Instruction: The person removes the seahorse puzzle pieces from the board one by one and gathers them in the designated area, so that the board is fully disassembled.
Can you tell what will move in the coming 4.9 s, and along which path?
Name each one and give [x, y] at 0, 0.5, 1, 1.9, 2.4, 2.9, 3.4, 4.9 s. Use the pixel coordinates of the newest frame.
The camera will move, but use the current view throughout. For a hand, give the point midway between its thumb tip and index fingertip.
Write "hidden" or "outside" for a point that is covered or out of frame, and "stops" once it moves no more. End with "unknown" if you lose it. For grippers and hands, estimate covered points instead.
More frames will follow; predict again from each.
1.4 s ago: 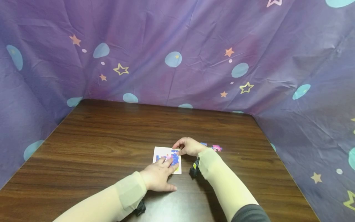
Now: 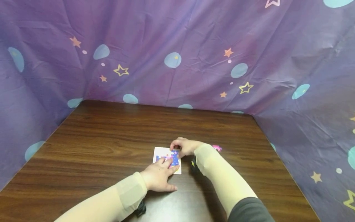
blue-purple corner puzzle piece: [175, 153] [175, 153] [176, 154] [175, 154] [176, 154] [175, 152] [184, 148] [229, 149]
right hand: [181, 153] [182, 156] [181, 156] [178, 155] [181, 154] [180, 151] [188, 145] [233, 147]

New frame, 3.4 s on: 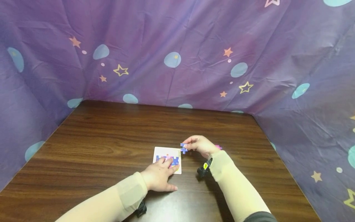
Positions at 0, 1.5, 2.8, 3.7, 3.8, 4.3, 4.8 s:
blue-purple corner puzzle piece: [184, 148] [229, 149] hidden [229, 149] stops
right hand: [188, 145] [233, 146] [206, 137] [185, 152] stops

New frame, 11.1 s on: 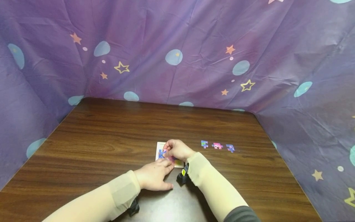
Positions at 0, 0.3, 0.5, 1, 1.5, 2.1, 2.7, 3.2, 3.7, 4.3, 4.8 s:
blue and white puzzle piece: [163, 154] [162, 154] [162, 153] [162, 152] [162, 149] [165, 147] [180, 146] [202, 147] [207, 155] [206, 156] [209, 157]
right hand: [170, 153] [170, 153] [169, 153] [168, 153] [169, 149] [171, 145] [187, 143] [208, 145] [212, 152] [213, 153] [210, 149]

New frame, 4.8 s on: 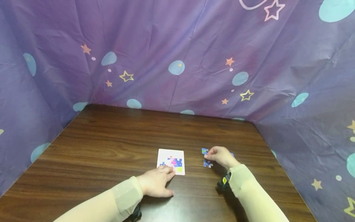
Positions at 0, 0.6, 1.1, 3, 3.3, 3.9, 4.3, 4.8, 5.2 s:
pink and white puzzle piece: [171, 162] [171, 162] [171, 162] [172, 161] [172, 160] [172, 159] [171, 159] [171, 157] [175, 154]
right hand: [211, 156] [190, 154] [178, 158] [178, 159] [178, 159] [177, 158] [177, 157] [177, 155] [178, 151]

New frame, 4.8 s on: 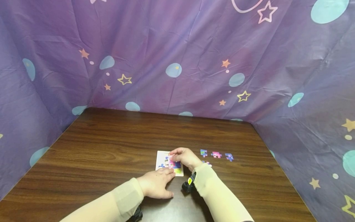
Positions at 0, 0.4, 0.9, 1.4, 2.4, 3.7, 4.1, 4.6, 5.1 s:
pink and white puzzle piece: [170, 158] [173, 155] [184, 151] [206, 155] [217, 166] stops
right hand: [176, 156] [177, 153] [189, 148] [211, 152] [223, 163] [182, 162] stops

